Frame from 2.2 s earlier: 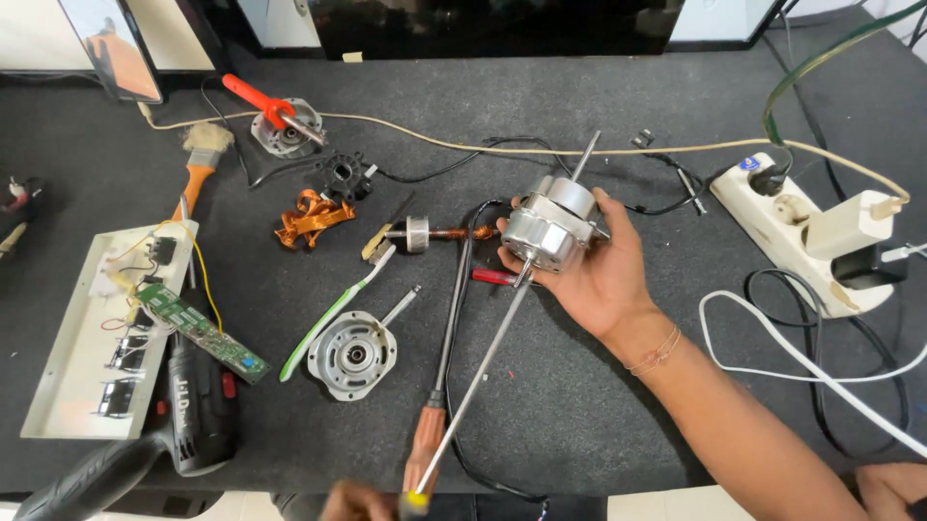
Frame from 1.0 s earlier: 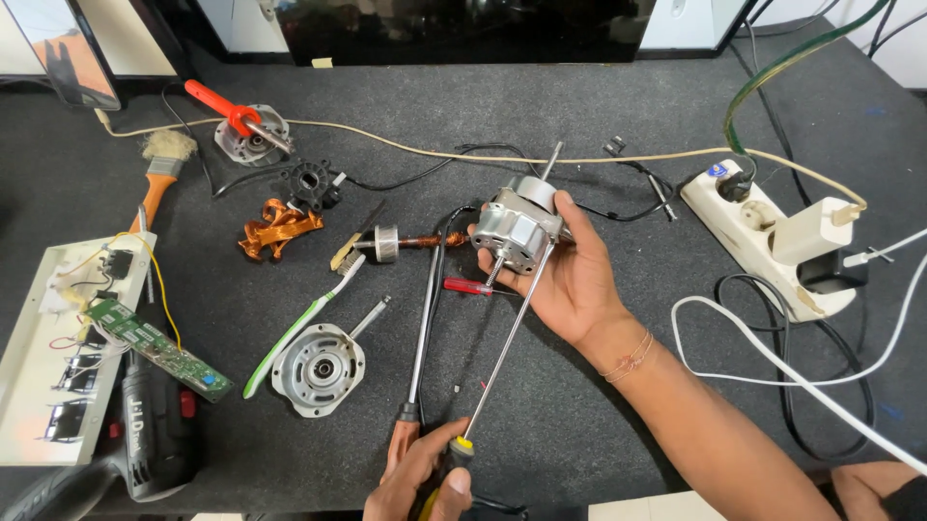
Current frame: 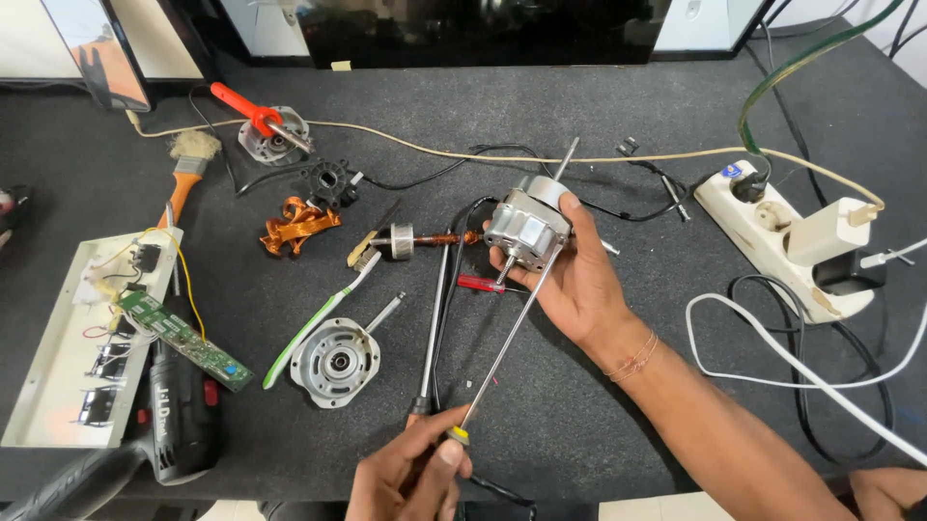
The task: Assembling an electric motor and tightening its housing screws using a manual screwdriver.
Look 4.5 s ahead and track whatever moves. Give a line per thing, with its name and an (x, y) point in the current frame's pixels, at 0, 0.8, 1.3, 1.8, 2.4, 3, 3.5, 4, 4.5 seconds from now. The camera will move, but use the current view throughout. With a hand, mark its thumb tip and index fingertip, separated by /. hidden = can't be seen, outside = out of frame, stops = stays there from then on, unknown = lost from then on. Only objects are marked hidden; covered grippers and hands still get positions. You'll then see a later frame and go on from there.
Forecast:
yellow and gray screwdriver: (481, 391) (479, 398) (488, 393) (504, 386) (511, 382) (518, 385) (511, 393) (509, 387) (513, 384)
left hand: (457, 443)/(472, 408) (445, 453)/(474, 426) (462, 448)/(486, 417) (481, 436)/(503, 408) (487, 432)/(507, 402) (502, 432)/(520, 406) (489, 445)/(514, 424) (486, 438)/(512, 414) (493, 431)/(517, 410)
right hand: (561, 195)/(518, 194) (555, 203)/(524, 192) (562, 194)/(523, 190) (576, 185)/(529, 192) stops

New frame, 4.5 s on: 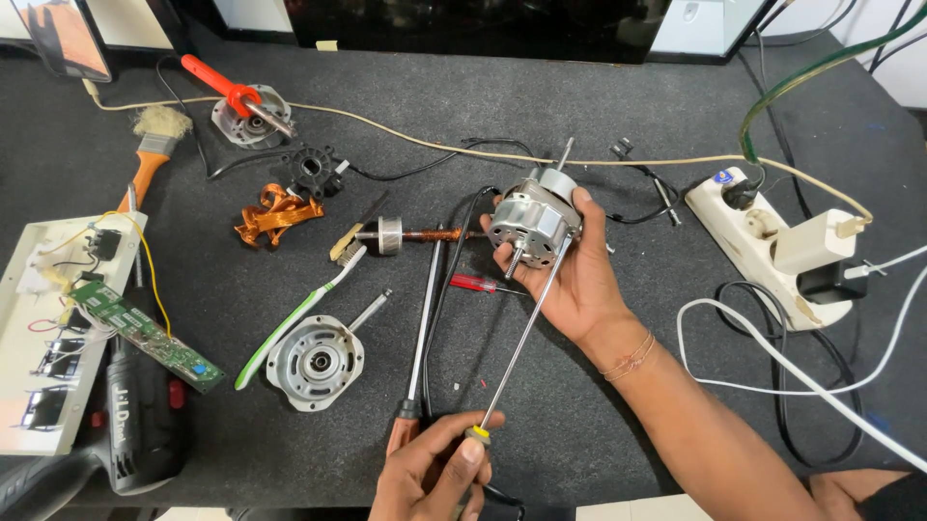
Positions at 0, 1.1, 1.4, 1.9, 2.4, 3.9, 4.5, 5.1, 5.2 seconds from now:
silver electric motor: (536, 220) (534, 219) (532, 219) (530, 218) (530, 219) (559, 206) (574, 206) (561, 202) (559, 202)
yellow and gray screwdriver: (500, 391) (500, 390) (501, 393) (494, 395) (492, 401) (403, 320) (480, 252) (464, 259) (460, 266)
left hand: (478, 440)/(502, 417) (479, 437)/(504, 412) (482, 442)/(501, 420) (470, 451)/(496, 423) (471, 446)/(498, 417) (403, 342)/(399, 305) (471, 282)/(448, 270) (474, 275)/(462, 261) (472, 278)/(462, 262)
right hand: (574, 188)/(527, 190) (574, 185)/(525, 189) (571, 188)/(522, 189) (568, 192)/(522, 188) (570, 197)/(529, 189) (614, 175)/(537, 175) (623, 167)/(536, 185) (604, 169)/(532, 177) (603, 171)/(530, 176)

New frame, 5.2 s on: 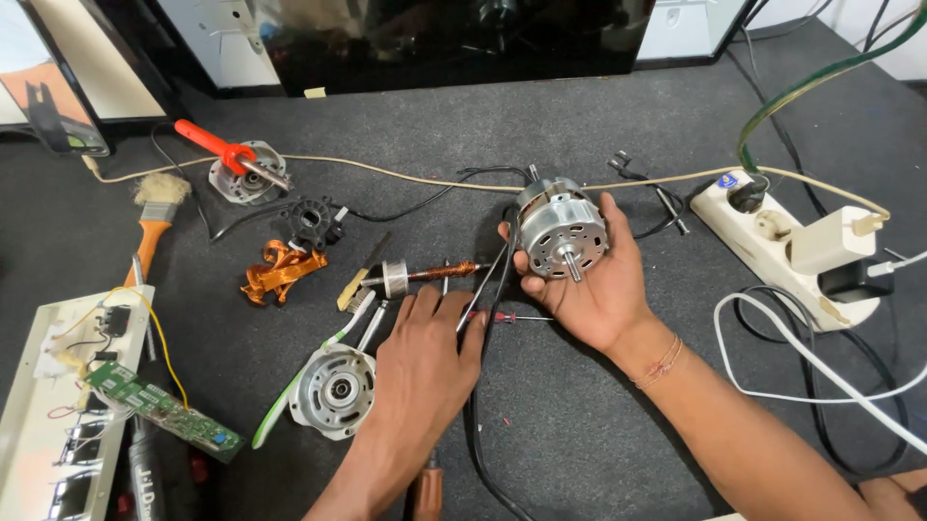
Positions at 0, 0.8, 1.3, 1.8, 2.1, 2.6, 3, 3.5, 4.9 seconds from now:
silver electric motor: (561, 230) (555, 232) (549, 238) (583, 239) (577, 240) (558, 241) (557, 240) (533, 259) (572, 282)
yellow and gray screwdriver: (468, 313) (474, 317) (474, 307) (461, 317) (442, 359) stops
black plastic gear housing: (313, 223) (313, 223) (313, 223) (313, 223) (313, 223) (322, 214) (351, 203) (387, 221) (326, 231)
left hand: (481, 316)/(469, 299) (478, 321)/(472, 311) (466, 318)/(471, 304) (471, 313)/(465, 294) (420, 296)/(421, 275) (343, 239)/(291, 199) (373, 231)/(319, 173) (393, 249)/(373, 189) (353, 260)/(344, 271)
right hand: (602, 195)/(529, 207) (590, 202)/(524, 211) (585, 208)/(517, 214) (617, 205)/(543, 219) (610, 206)/(533, 219) (586, 205)/(526, 223) (583, 203)/(524, 219) (572, 229)/(506, 232) (596, 231)/(572, 242)

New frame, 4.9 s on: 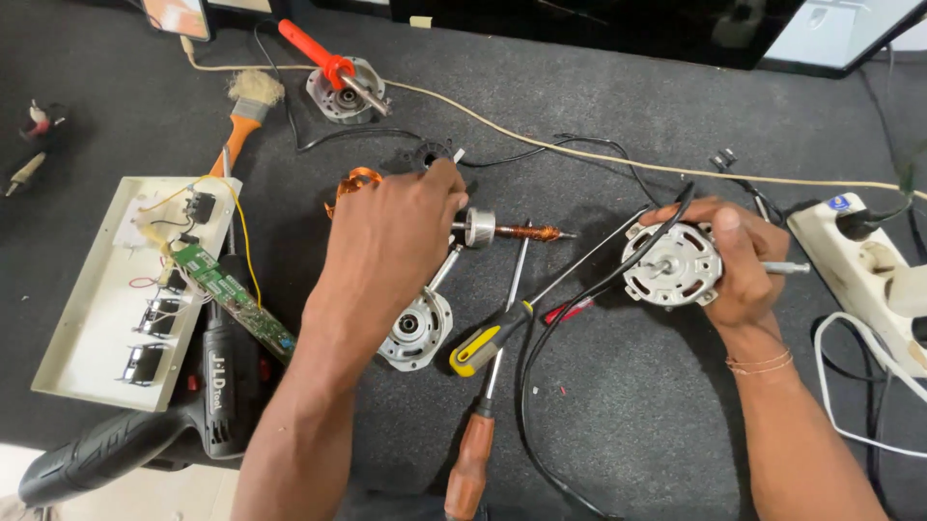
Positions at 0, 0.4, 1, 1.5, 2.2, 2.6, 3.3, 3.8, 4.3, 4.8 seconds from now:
silver electric motor: (675, 265) (670, 261) (678, 261) (677, 259) (671, 246) (666, 238) stops
small blade with taped handle: (445, 214) (445, 214) (453, 215) (443, 224) (433, 206) (484, 206) (596, 259) (609, 264) (599, 248) (600, 242)
copper wire coil bundle: (355, 185) (355, 185) (378, 196) (377, 192) (385, 192) (391, 202) stops
left hand: (462, 193)/(448, 203) (406, 216)/(409, 236) (425, 261)/(403, 261) (429, 239)/(405, 239) (425, 238)/(403, 233) (464, 196)/(443, 232) (585, 265)/(584, 261) (602, 260)/(576, 273) (594, 259)/(579, 258) (582, 265)/(591, 244)
right hand: (721, 217)/(684, 224) (715, 214)/(675, 222) (724, 215)/(661, 216) (722, 208)/(658, 214) (709, 192)/(649, 200) (697, 182)/(638, 199) (705, 175)/(635, 197) (704, 182)/(634, 195) (700, 184)/(632, 198) (743, 175)/(671, 192)

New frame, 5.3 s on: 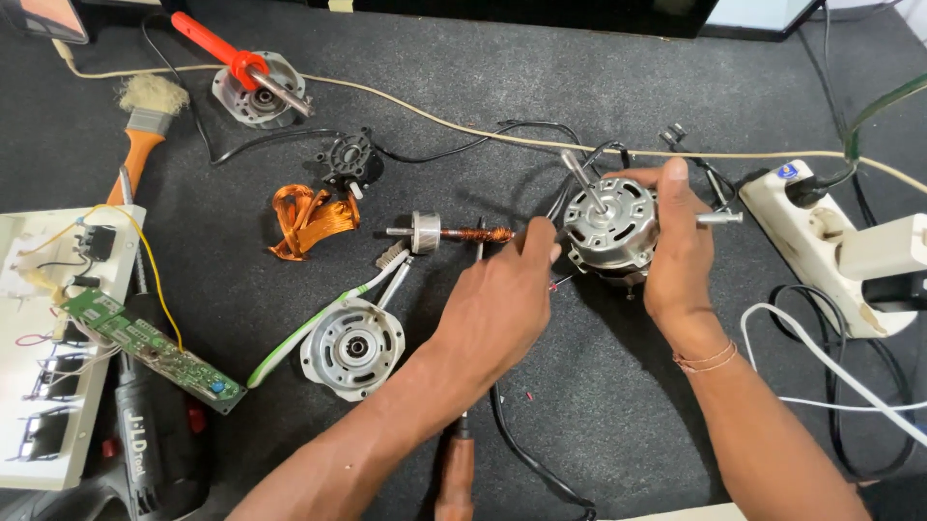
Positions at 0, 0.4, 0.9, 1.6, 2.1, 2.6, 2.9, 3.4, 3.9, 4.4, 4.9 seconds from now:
small blade with taped handle: (563, 245) (572, 250) (570, 254) (567, 259) (570, 258) hidden hidden hidden hidden (589, 273) (569, 264)
left hand: (549, 258)/(551, 258) (564, 259)/(566, 261) (566, 250)/(569, 260) (569, 253)/(566, 279) (563, 263)/(558, 287) (562, 272)/(564, 274) (565, 271)/(574, 273) (582, 275)/(582, 278) (588, 270)/(583, 276) (575, 291)/(567, 292) (554, 279)/(542, 282)
right hand: (682, 172)/(612, 183) (681, 177)/(610, 187) (674, 177)/(610, 184) (676, 179)/(611, 185) (659, 168)/(622, 180) (653, 182)/(607, 180) (653, 187)/(604, 183) (658, 182)/(605, 182) (657, 183)/(605, 186) (667, 164)/(604, 167) (716, 165)/(630, 172)

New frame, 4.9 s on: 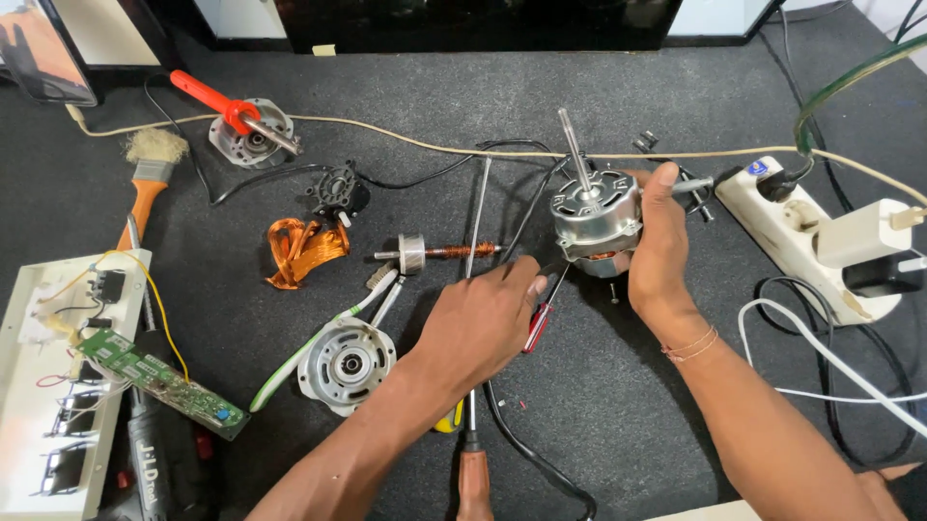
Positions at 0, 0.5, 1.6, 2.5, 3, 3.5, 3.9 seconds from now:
silver electric motor: (598, 223) (623, 226) (600, 239) (593, 239) (580, 240) stops
small blade with taped handle: (549, 274) (562, 271) (572, 272) (570, 275) (553, 261) stops
left hand: (535, 289)/(526, 292) (552, 285)/(542, 289) (562, 279)/(553, 295) (566, 286)/(549, 292) (555, 274)/(536, 294) (575, 300)/(525, 297) (571, 293)/(528, 279)
right hand: (673, 169)/(600, 181) (692, 169)/(636, 168) (630, 188)/(584, 190) (622, 189)/(577, 194) (616, 181)/(569, 203) (607, 184)/(551, 216) (599, 188)/(548, 215)

